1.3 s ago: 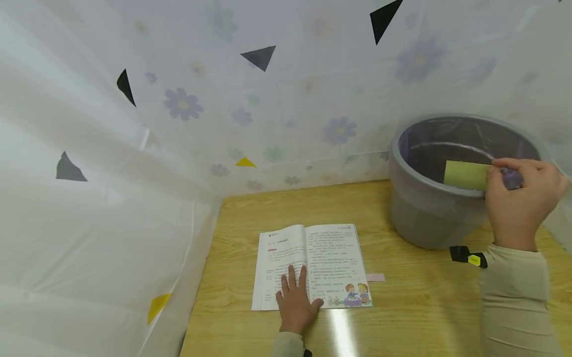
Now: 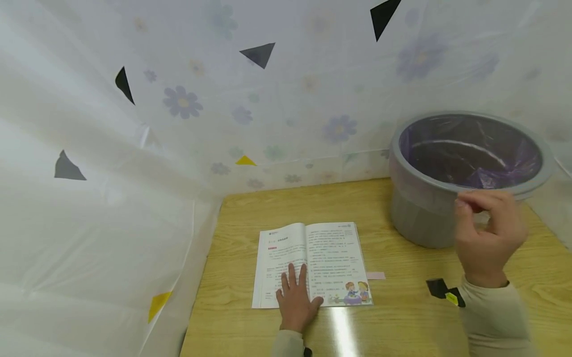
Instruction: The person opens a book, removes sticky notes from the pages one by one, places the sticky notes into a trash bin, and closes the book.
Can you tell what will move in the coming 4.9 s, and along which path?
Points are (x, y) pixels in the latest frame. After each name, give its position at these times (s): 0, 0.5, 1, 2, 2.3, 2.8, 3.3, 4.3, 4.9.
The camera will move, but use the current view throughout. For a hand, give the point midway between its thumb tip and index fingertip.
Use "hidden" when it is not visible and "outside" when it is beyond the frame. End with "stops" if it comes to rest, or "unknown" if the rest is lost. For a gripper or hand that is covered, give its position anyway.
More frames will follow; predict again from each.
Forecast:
right hand: (465, 195) (395, 229) (373, 259) (363, 275) (363, 274) (362, 268) (343, 271) (326, 293) (325, 300)

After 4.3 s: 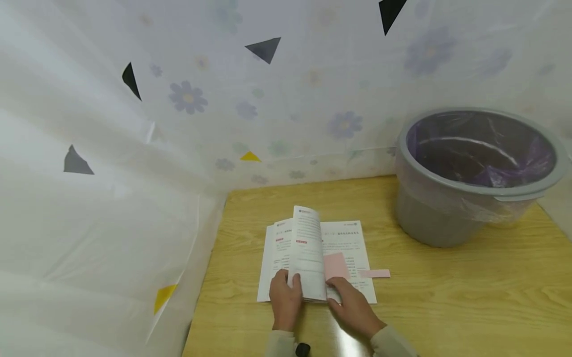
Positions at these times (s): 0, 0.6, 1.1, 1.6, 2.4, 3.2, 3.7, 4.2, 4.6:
left hand: (298, 276) (281, 272) (298, 272) (321, 280) stops
right hand: (330, 290) (328, 297) (329, 300) (331, 300) (332, 296) (332, 298) (337, 288) (342, 261) (343, 256)

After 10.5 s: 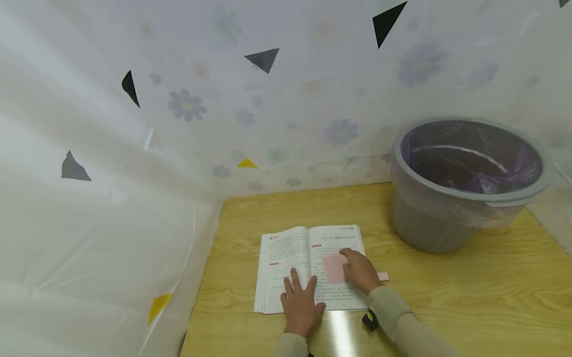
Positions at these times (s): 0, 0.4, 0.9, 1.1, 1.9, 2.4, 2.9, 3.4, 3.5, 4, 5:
pink square sticky note: (336, 268) (338, 262) (346, 237) (361, 222) (482, 184) (471, 184) (464, 188) (463, 188) (464, 188) hidden hidden
right hand: (345, 257) (346, 252) (356, 230) (374, 218) (503, 187) (500, 187) (487, 188) (486, 189) (486, 189) (490, 189) (474, 210)

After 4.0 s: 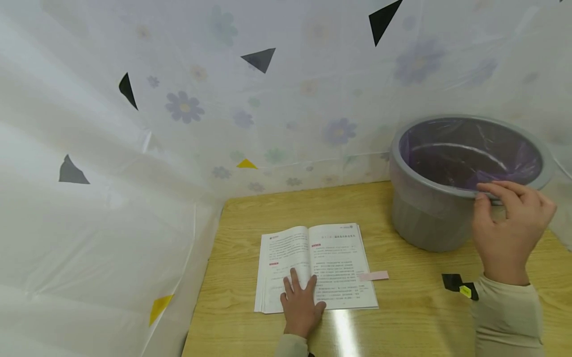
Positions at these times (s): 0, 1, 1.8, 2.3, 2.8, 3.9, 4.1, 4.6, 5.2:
right hand: (488, 188) (472, 209) (433, 217) (407, 230) (389, 247) (375, 275) (376, 276) (379, 274) (382, 274)

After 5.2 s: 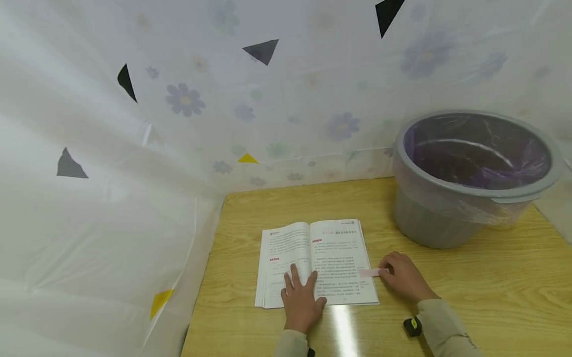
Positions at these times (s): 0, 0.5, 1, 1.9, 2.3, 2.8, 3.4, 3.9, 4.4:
narrow pink sticky tab: (374, 272) (373, 272) (373, 272) (378, 261) (381, 249) (403, 229) (448, 199) (457, 190) (463, 183)
right hand: (383, 271) (383, 272) (384, 271) (390, 265) (397, 253) (422, 236) (475, 205) (490, 196) (499, 187)

